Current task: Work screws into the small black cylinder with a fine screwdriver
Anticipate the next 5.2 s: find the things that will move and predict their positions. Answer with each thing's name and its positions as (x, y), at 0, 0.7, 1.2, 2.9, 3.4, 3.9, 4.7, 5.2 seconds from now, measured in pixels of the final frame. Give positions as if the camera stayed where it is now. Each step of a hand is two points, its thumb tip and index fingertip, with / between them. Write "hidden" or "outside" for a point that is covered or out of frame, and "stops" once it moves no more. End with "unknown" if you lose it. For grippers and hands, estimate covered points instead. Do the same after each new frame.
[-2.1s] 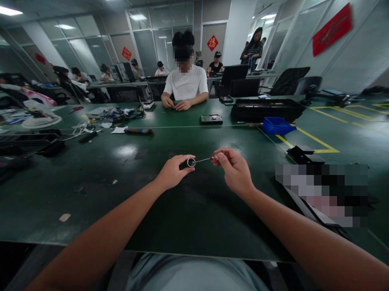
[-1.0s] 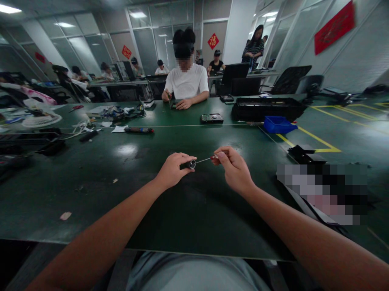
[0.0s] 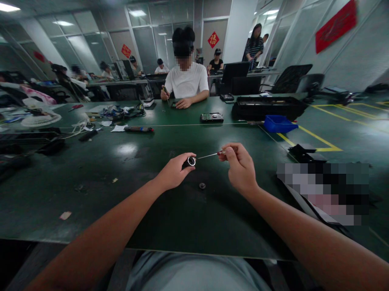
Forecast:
small black cylinder with silver rim: (189, 162) (190, 168) (191, 172) hidden hidden hidden hidden hidden
left hand: (194, 167)/(196, 156) (205, 190)/(207, 182) (198, 177)/(201, 174) unknown
right hand: (227, 148)/(223, 149) (230, 146)/(225, 148) (229, 146)/(224, 148) (221, 149)/(217, 153) (221, 149)/(217, 153) (219, 150)/(216, 154) (221, 147)/(218, 152) (227, 146)/(221, 148)

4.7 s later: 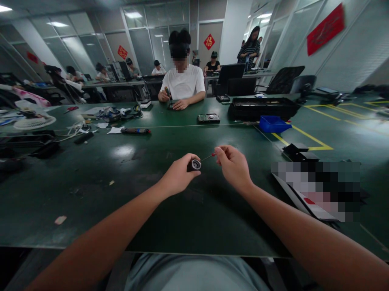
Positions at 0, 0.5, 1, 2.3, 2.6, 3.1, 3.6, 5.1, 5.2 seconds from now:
left hand: (200, 172)/(201, 162) (196, 171)/(198, 161) (195, 169)/(198, 157) stops

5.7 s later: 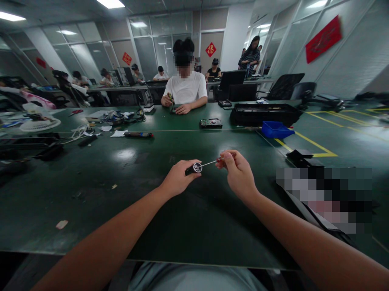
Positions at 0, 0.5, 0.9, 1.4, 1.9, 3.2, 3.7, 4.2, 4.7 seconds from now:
right hand: (226, 153)/(221, 156) (217, 158)/(222, 167) (220, 159)/(216, 162) (219, 158)/(216, 157) (225, 151)/(221, 158) (218, 161)/(212, 161) (221, 155)/(216, 157) (225, 151)/(221, 156) (223, 155)/(219, 156)

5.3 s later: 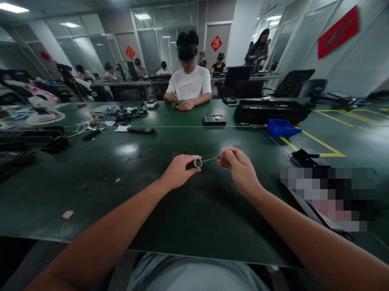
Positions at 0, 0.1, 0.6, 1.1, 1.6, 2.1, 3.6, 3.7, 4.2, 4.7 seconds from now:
right hand: (225, 150)/(222, 153) (224, 150)/(222, 154) (224, 150)/(221, 154) (219, 155)/(230, 170) (218, 159)/(214, 161) (221, 158)/(215, 158) (218, 157)/(218, 160) (218, 160)/(215, 158) (221, 157)/(214, 156) (228, 149)/(221, 153)

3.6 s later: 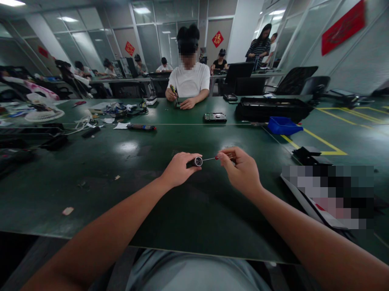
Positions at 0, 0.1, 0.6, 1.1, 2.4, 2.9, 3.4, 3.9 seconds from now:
small black cylinder with silver rim: (195, 162) (194, 162) (194, 162) (194, 162) (195, 164) (191, 157) (192, 161) (200, 172)
left hand: (200, 167)/(202, 157) (200, 167)/(202, 157) (200, 167)/(201, 156) (200, 166)/(203, 155) (199, 169)/(203, 158) (197, 163)/(198, 151) (202, 164)/(198, 159) (208, 179)/(204, 170)
right hand: (219, 155)/(219, 157) (219, 157)/(216, 155) (222, 154)/(215, 153) (229, 146)/(222, 150) (223, 152)/(220, 155) stops

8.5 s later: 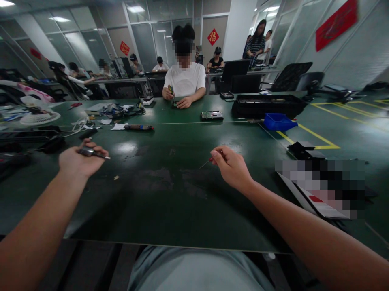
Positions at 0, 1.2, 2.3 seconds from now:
fine red-handled screwdriver: (211, 159) (218, 152) (214, 155)
right hand: (213, 152)/(211, 156) (225, 148)/(222, 147) (214, 151)/(224, 158)

